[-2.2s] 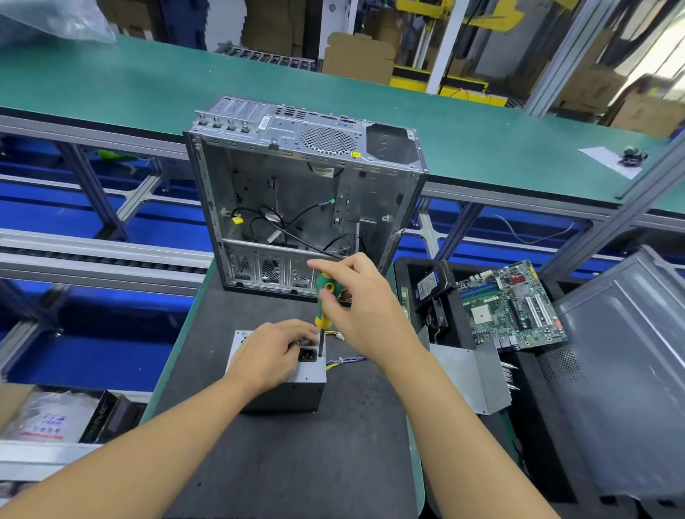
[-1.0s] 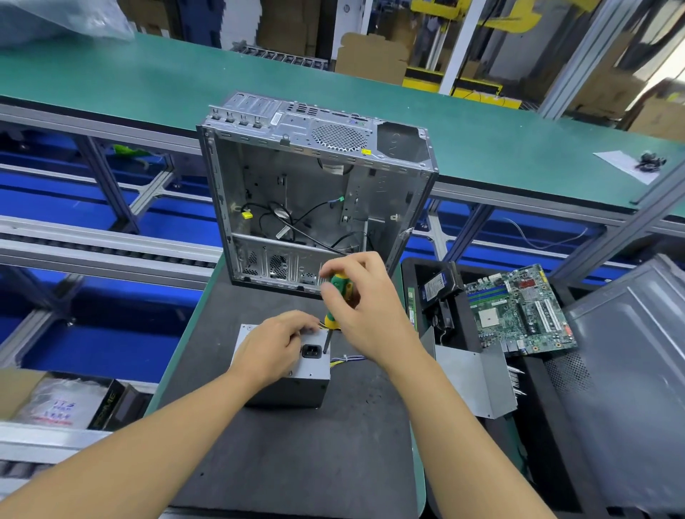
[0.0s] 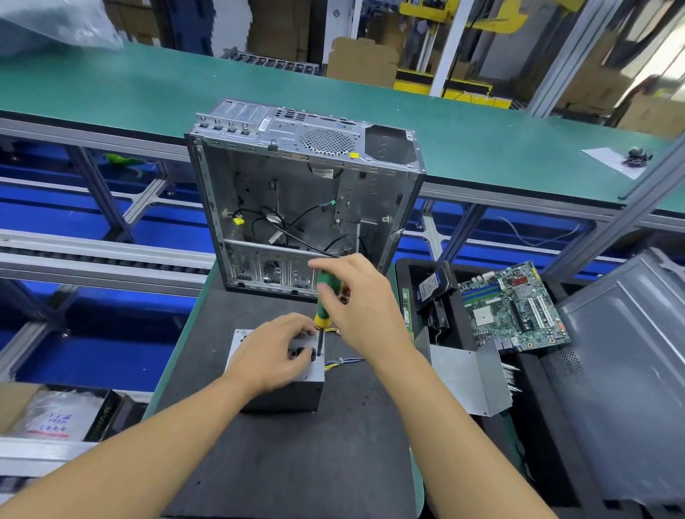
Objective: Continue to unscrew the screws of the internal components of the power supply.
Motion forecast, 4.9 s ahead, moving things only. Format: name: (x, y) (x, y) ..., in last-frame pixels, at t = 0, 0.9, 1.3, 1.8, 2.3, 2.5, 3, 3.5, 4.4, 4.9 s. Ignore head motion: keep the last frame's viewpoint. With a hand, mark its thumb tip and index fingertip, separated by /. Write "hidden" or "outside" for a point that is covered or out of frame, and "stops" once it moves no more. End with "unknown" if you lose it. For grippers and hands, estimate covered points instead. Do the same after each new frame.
left hand: (306, 350)/(314, 333) (313, 360)/(314, 353) (315, 358)/(312, 354) (315, 359)/(314, 354) (317, 359)/(314, 352) (316, 358)/(313, 353) (316, 356)/(314, 354) stops
right hand: (320, 284)/(310, 257) (324, 292)/(311, 270) (329, 285)/(312, 258) (325, 286)/(303, 260) (314, 281)/(309, 258) (330, 289)/(313, 260) (314, 288)/(302, 273) (304, 283)/(295, 266) (318, 286)/(297, 260) (324, 282)/(306, 251)

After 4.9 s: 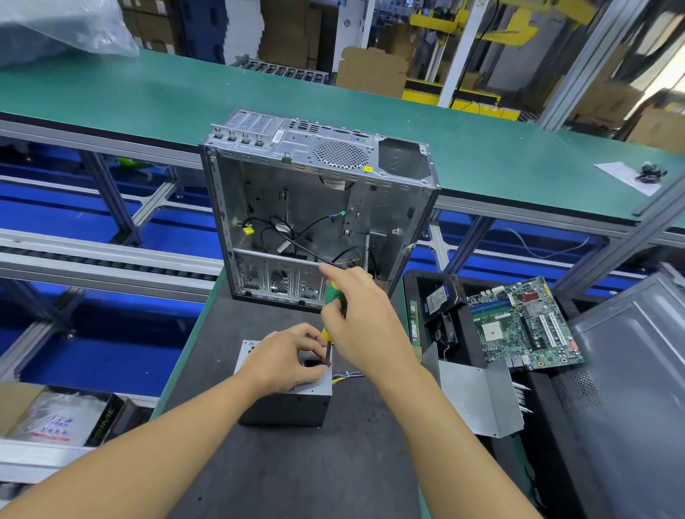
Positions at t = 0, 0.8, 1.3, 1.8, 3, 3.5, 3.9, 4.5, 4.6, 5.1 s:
green and yellow screwdriver: (329, 321) (331, 319) (334, 323) (413, 313) (545, 404) (400, 319) (319, 319) (314, 330) stops
small screw: hidden hidden hidden (363, 342) (484, 423) hidden hidden hidden hidden hidden
left hand: (325, 367)/(326, 367) (319, 371)/(320, 376) (325, 368)/(322, 370) (359, 347)/(364, 344) (476, 417)/(483, 423) (316, 344)/(339, 347) (288, 377)/(293, 366) (299, 366)/(297, 371) stops
right hand: (335, 298)/(318, 266) (309, 311)/(310, 283) (342, 312)/(319, 277) (419, 304)/(412, 275) (545, 392)/(569, 362) (399, 298)/(416, 277) (318, 300)/(329, 276) (316, 313)/(324, 288) (313, 317)/(319, 290) (311, 312)/(320, 287)

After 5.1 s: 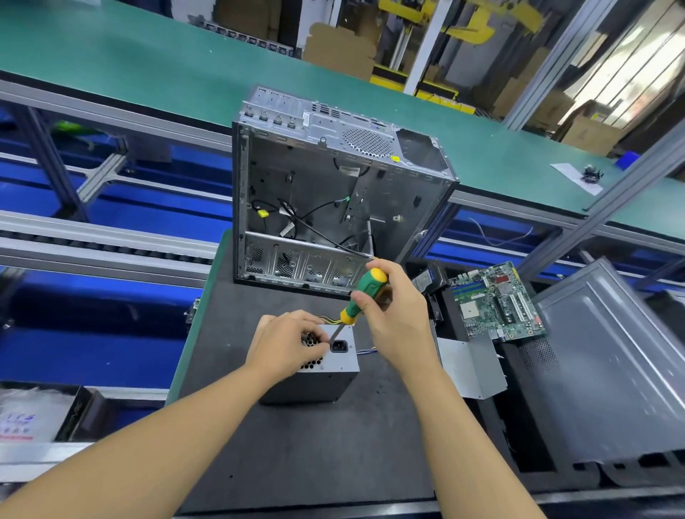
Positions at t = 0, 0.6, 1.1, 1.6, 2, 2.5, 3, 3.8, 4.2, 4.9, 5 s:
green and yellow screwdriver: (355, 305) (340, 308) (350, 308) (343, 303) (340, 307) stops
left hand: (329, 344)/(326, 348) (322, 350)/(326, 348) (323, 349)/(327, 339) (323, 349)/(327, 345) (324, 350)/(325, 348) (333, 357)/(326, 333) (335, 359)/(325, 329) (334, 360)/(324, 338) (334, 360)/(325, 340) stops
right hand: (353, 292)/(364, 268) (318, 292)/(349, 287) (355, 301)/(345, 295) (353, 287)/(345, 273) (335, 271)/(338, 274) (331, 264)/(349, 276) (343, 289)/(335, 277) (334, 268)/(346, 272) (334, 273)/(344, 275) (330, 270)/(342, 279) (340, 274)/(337, 278)

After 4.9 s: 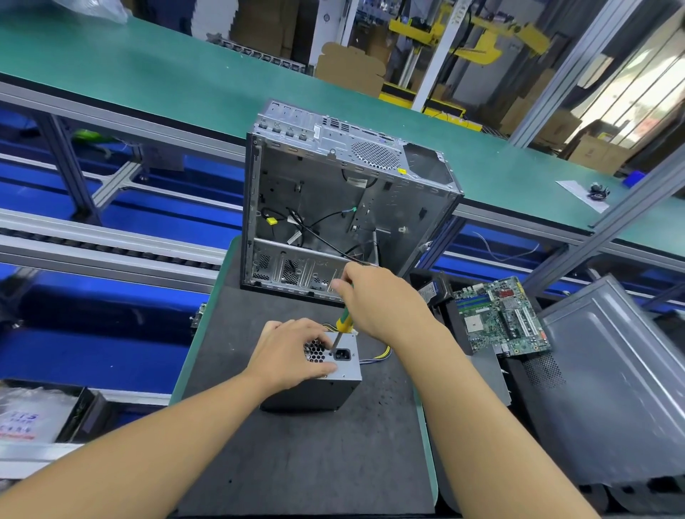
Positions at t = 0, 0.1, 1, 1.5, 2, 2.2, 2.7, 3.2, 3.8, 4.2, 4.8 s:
right hand: (336, 276)/(347, 286) (346, 281)/(343, 285) (329, 282)/(347, 278) (328, 287)/(346, 278) (339, 299)/(339, 280) (334, 275)/(353, 275) (334, 294)/(341, 280) (338, 301)/(342, 283) (343, 294)/(351, 278) (351, 292)/(351, 278) (340, 299)/(342, 285)

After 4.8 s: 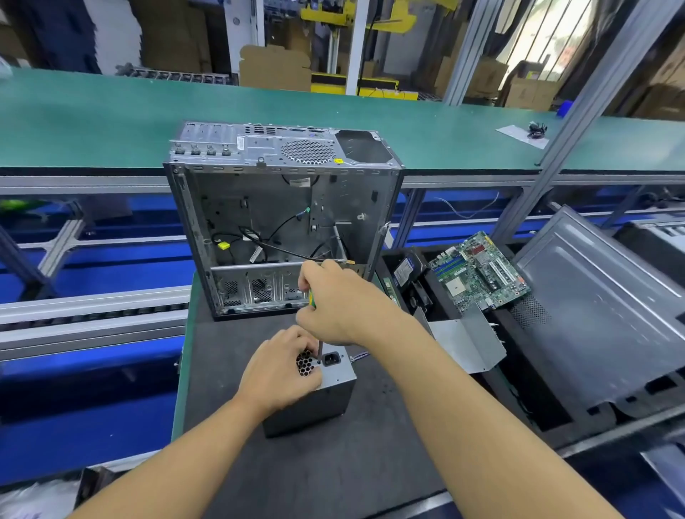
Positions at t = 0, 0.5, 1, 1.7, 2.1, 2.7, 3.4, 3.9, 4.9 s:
green and yellow screwdriver: (316, 319) (312, 321) (322, 326) (321, 330) (322, 331) (322, 331) (318, 332) (316, 328) (336, 303)
small screw: (320, 362) (320, 362) (320, 362) (320, 362) (320, 362) (320, 362) (320, 362) (320, 362) (341, 329)
left hand: (316, 371)/(315, 363) (313, 369)/(314, 365) (315, 366)/(314, 365) (317, 369)/(315, 363) (315, 367)/(315, 362) (315, 367)/(316, 362) (314, 369)/(315, 364) (314, 369)/(315, 364) (319, 351)/(313, 358)
right hand: (308, 308)/(307, 293) (302, 306)/(307, 291) (324, 300)/(316, 285) (301, 281)/(323, 281) (309, 302)/(326, 287) (298, 291)/(326, 281) (306, 297)/(309, 291) (314, 297)/(306, 298) (329, 264)/(333, 268)

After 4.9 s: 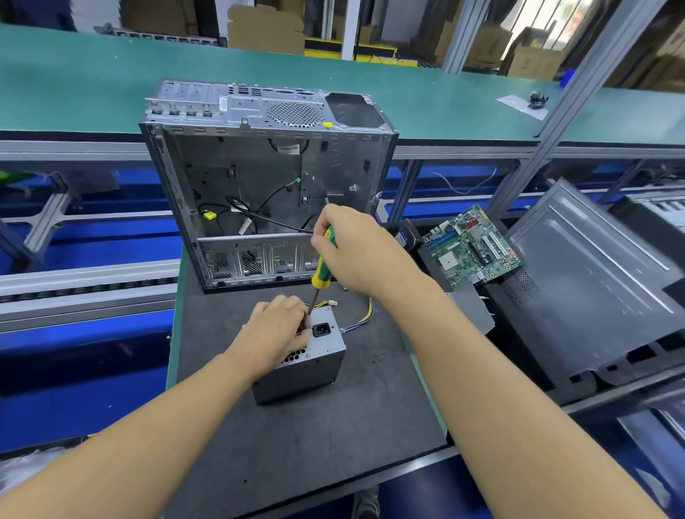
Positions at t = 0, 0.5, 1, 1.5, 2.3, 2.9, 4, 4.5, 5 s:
green and yellow screwdriver: (323, 271) (380, 259) (526, 302) (517, 287) (336, 258) (305, 272) (291, 271) (293, 274) (295, 276)
small screw: (330, 299) (341, 283) hidden hidden hidden hidden hidden hidden hidden
left hand: (308, 322)/(302, 328) (337, 286)/(342, 284) (467, 356)/(471, 364) (460, 332)/(467, 341) (278, 308)/(289, 305) (299, 324)/(295, 307) (300, 321)/(284, 314) stops
right hand: (315, 231)/(319, 236) (387, 229)/(394, 231) (530, 298)/(540, 296) (530, 280)/(522, 277) (335, 222)/(345, 224) (299, 244)/(310, 245) (266, 239)/(302, 244) (288, 253)/(280, 259) (279, 246)/(267, 218)

